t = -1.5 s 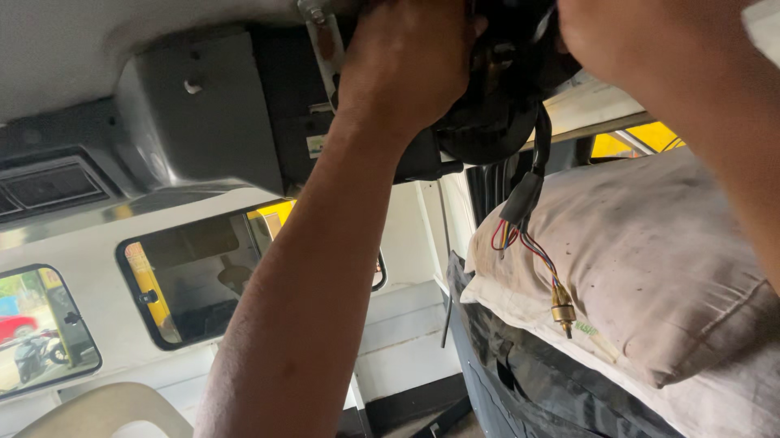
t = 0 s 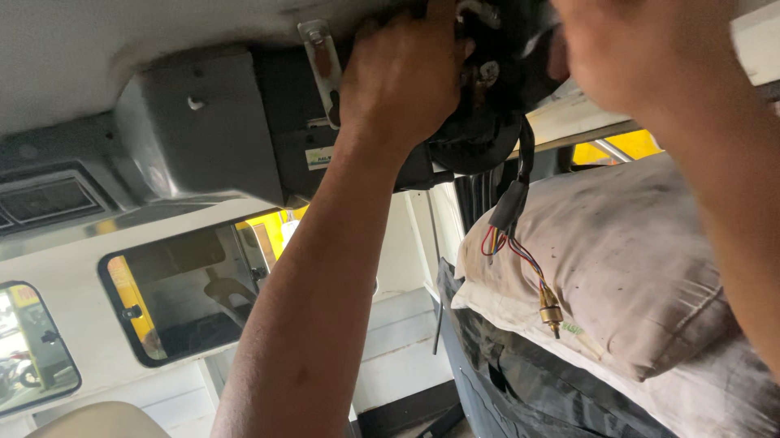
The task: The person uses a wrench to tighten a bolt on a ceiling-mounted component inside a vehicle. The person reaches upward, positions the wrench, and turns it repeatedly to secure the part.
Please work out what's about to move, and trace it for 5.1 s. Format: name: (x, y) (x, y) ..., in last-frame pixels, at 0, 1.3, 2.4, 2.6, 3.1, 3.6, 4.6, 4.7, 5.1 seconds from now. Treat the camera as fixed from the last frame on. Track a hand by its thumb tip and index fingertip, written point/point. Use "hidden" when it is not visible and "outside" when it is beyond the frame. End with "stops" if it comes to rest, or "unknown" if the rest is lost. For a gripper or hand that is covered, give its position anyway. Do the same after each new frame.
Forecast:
large silver combination wrench: hidden (658, 85) (637, 68) (621, 156) (609, 142) (659, 31) (612, 150) (608, 160) (592, 198)
left hand: (462, 47)/(444, 5) (459, 52)/(435, 8) (448, 61)/(453, 52) (452, 59)/(457, 51) (465, 51)/(446, 37) (461, 47)/(440, 5) (459, 46)/(441, 4) (458, 48)/(440, 3) (464, 45)/(442, 3)
right hand: (553, 31)/(557, 11) (544, 36)/(553, 65) (554, 45)/(548, 56) (554, 88)/(552, 97) (526, 69)/(530, 73) (543, 23)/(558, 53) unknown

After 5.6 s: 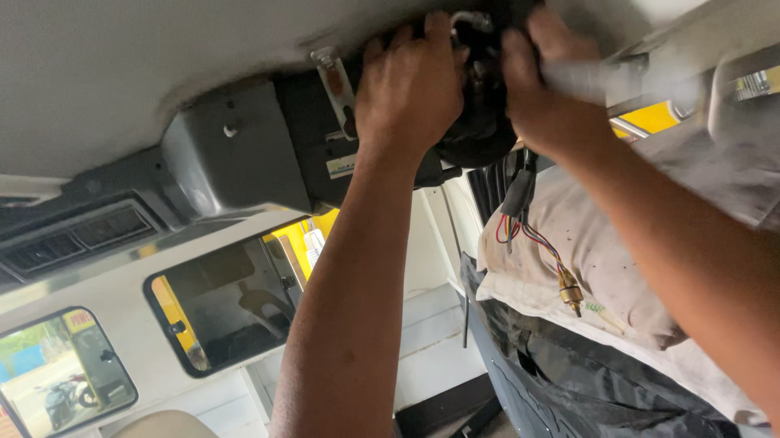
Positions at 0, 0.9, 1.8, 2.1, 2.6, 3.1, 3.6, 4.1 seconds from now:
large silver combination wrench: (597, 80) (565, 176) (611, 147) (557, 184) (573, 1) (636, 125) (549, 186) (533, 25)
right hand: (513, 43)/(520, 41) (519, 94)/(526, 92) (529, 80)/(536, 96) (518, 129)/(526, 122) (507, 11)/(520, 32) (541, 59)/(557, 84) (508, 125)/(520, 124) (515, 11)/(526, 28)

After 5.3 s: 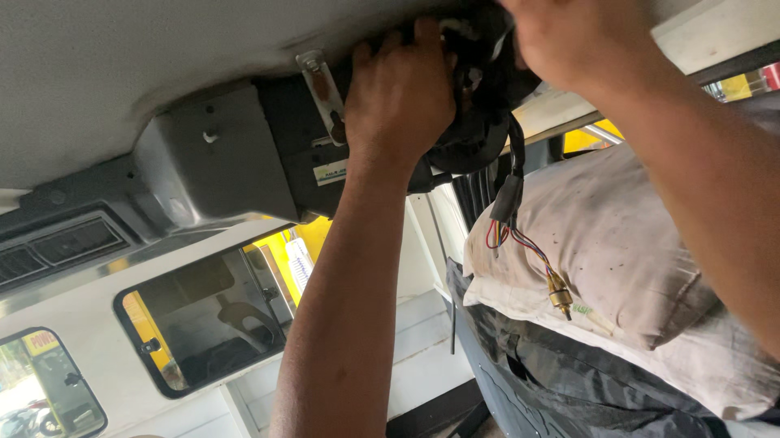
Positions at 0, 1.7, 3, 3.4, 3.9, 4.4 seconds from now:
large silver combination wrench: hidden (512, 45) (598, 37) (569, 173) (592, 139) (615, 64)
left hand: (446, 56)/(422, 31) (442, 52)/(420, 30) (443, 53)/(425, 29) (444, 55)/(418, 11) (444, 53)/(423, 23) (444, 57)/(423, 27)
right hand: (511, 5)/(504, 7) (507, 40)/(510, 52) (511, 42)/(507, 44) (502, 109)/(512, 108) (489, 62)/(494, 66) (505, 51)/(519, 61)

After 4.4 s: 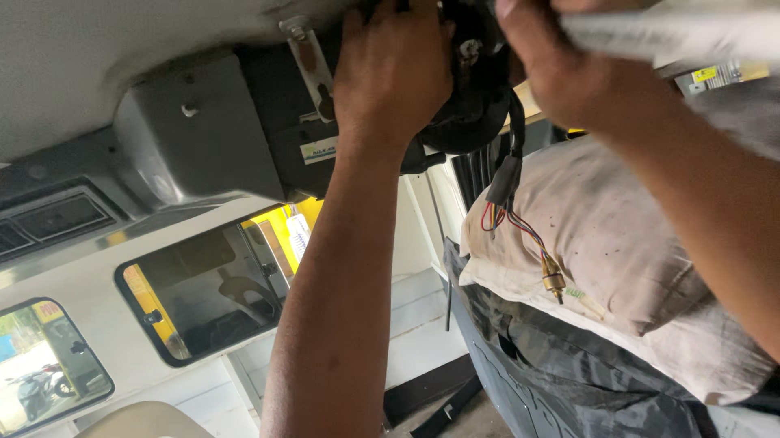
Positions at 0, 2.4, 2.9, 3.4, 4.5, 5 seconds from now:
large silver combination wrench: (634, 36) (611, 127) (613, 93) (615, 58) (629, 48) (602, 127)
left hand: (448, 28)/outside (444, 28)/(435, 20) (442, 34)/(435, 24) (438, 34)/(432, 21) (451, 24)/outside (447, 25)/outside
right hand: (513, 20)/(528, 32) (516, 58)/(521, 67) unknown

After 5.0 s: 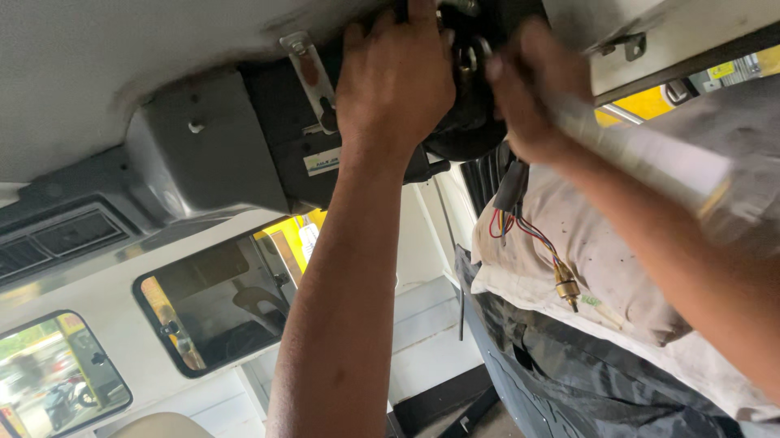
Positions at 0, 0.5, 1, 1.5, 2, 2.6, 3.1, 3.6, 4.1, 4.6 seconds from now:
large silver combination wrench: (603, 134) (592, 154) (581, 173) (604, 130) (594, 12) (572, 163) (594, 187) (632, 228) (644, 162) (599, 164)
left hand: (443, 39)/outside (440, 40)/outside (446, 40)/(417, 1) (442, 35)/outside (442, 37)/(416, 3) (443, 41)/(419, 22) (488, 65)/outside (687, 207)/(705, 199) (689, 137)/(702, 108) (645, 164)/(665, 144)
right hand: (491, 60)/(496, 64) (522, 6)/(519, 15) (508, 101)/(517, 96) (495, 53)/(497, 57) (498, 37)/(504, 37) (491, 82)/(504, 82) (530, 14)/outside (564, 147)/(576, 94) (586, 180)/(589, 140) (592, 174)/(600, 162)

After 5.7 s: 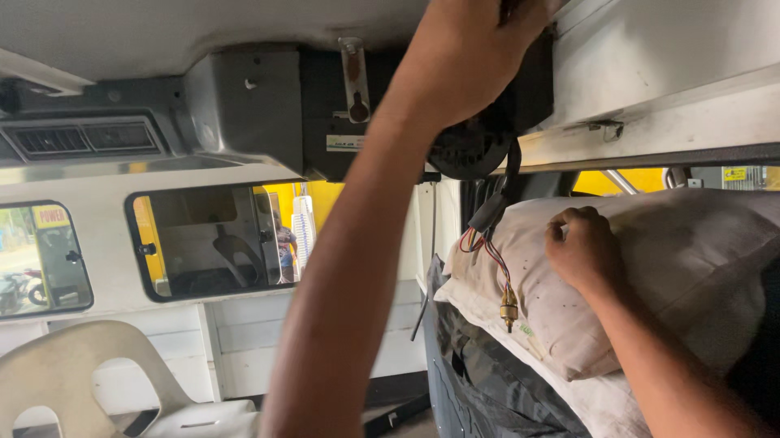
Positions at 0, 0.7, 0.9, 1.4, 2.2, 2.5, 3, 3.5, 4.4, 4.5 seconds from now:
large silver combination wrench: (509, 10) (465, 27) (629, 46) (556, 264) (547, 216) (562, 197) (561, 195) (543, 189) (545, 18) (566, 26)
left hand: outside (497, 10)/(485, 10) (562, 103)/(570, 84) (563, 288)/(580, 289) (386, 161)/(378, 113) (412, 159)/(399, 112) (487, 113)/(486, 93) (490, 156)/(499, 79) (397, 194)/(422, 117) (397, 196)/(423, 119)
right hand: (552, 227)/(557, 226) (551, 231)/(555, 228) (553, 221)/(557, 217) (539, 210)/(535, 229) (501, 142)/(515, 159) (506, 133)/(521, 160) (523, 144)/(534, 150) (533, 186)/(543, 171) (535, 11)/(539, 42) (541, 23)/(541, 54)

